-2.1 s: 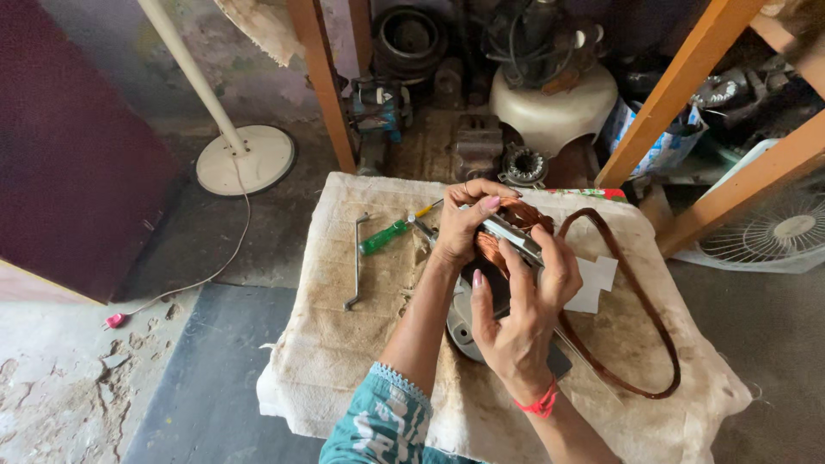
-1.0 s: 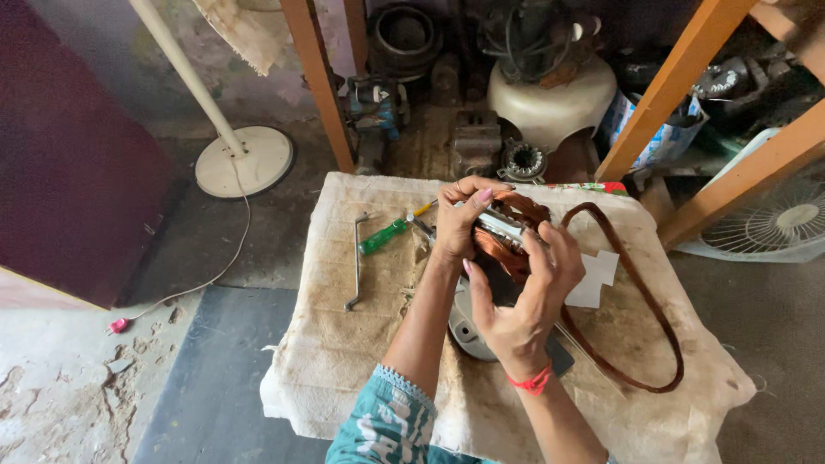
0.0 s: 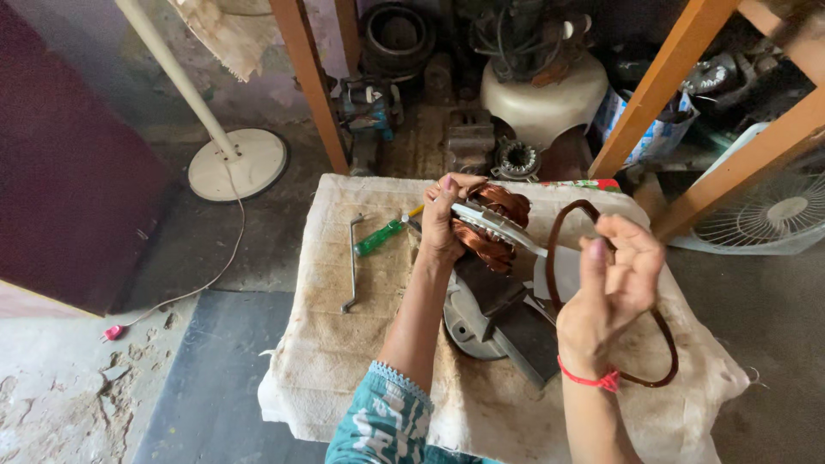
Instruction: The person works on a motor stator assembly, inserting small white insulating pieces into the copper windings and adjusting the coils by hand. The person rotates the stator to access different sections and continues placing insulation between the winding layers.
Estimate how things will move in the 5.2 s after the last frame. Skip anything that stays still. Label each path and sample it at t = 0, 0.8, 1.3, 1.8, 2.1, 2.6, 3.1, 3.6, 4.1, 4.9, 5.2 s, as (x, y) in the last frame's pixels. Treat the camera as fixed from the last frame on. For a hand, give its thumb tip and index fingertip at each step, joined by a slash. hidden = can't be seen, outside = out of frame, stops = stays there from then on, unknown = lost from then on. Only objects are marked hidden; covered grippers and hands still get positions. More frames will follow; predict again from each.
motor stator with copper windings: (491, 227) (484, 222) (481, 223) (478, 219) (478, 221) (484, 215) (472, 212) stops
left hand: (449, 179)/(476, 181) (440, 177)/(467, 180) (446, 178)/(471, 183) (449, 178)/(469, 182) (447, 178)/(470, 182) (440, 176)/(465, 177) (416, 173)/(459, 173) (417, 173)/(461, 176) (419, 175)/(460, 177) (417, 175)/(441, 166) (417, 175)/(448, 169)
right hand: (584, 242)/(604, 224) (455, 258)/(484, 230) (434, 259)/(452, 224) (426, 254)/(447, 226) (443, 269)/(464, 228) (503, 253)/(534, 219) (479, 265)/(505, 235) (474, 258)/(496, 236) (480, 251)/(502, 231) (559, 253)/(538, 220) (519, 244)/(526, 215)

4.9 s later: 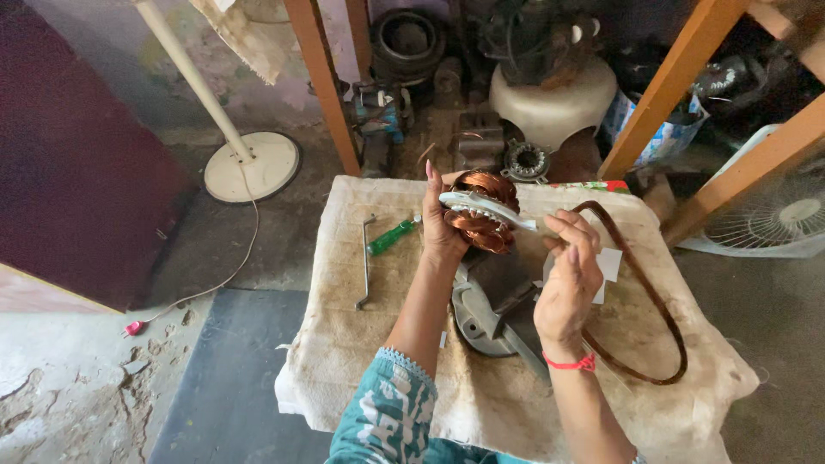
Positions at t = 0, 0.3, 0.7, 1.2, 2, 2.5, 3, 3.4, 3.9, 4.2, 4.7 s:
motor stator with copper windings: (482, 211) (483, 207) (480, 196) (514, 169) (490, 208) (490, 207) (491, 208) (494, 210) (495, 217) (493, 219) (488, 217)
left hand: (428, 173)/(452, 165) (429, 173)/(459, 168) (416, 169)/(467, 163) (380, 200)/(364, 178) (488, 206)/(481, 174) (489, 208)/(481, 173) (487, 211)/(481, 182) (491, 215)/(484, 185) (482, 222)/(483, 203) (475, 225)/(481, 208) (462, 227)/(471, 210)
right hand: (564, 246)/(545, 215) (526, 239)/(533, 211) (521, 193)/(532, 191) (518, 153)/(527, 147) (505, 190)/(516, 160) (482, 236)/(492, 218) (501, 240)/(511, 199) (493, 231)/(497, 219) (540, 220)/(546, 201) (500, 247)/(520, 214) (500, 254)/(515, 216)

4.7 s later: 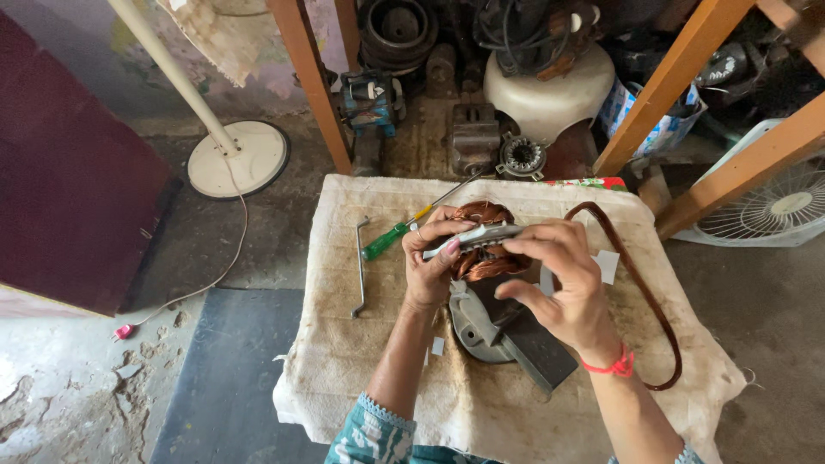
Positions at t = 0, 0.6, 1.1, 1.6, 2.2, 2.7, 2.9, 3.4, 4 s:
motor stator with copper windings: (485, 241) (464, 238) (454, 229) (453, 222) (456, 213) (453, 210) (468, 201) (492, 212) (507, 226)
left hand: (457, 249)/(466, 229) (405, 234)/(429, 216) (396, 220)/(434, 195) (403, 219)/(434, 191) (406, 219)/(426, 195) (406, 220)/(424, 196) (418, 211)/(438, 186) (432, 212)/(452, 190) (444, 220)/(471, 200)
right hand: (499, 284)/(515, 244) (513, 289)/(542, 265) (522, 259)/(535, 240) (510, 242)/(514, 234) (498, 243)/(516, 206) (547, 218)/(546, 209) (519, 227)/(515, 222) (585, 241)/(601, 215) (519, 272)/(508, 252)

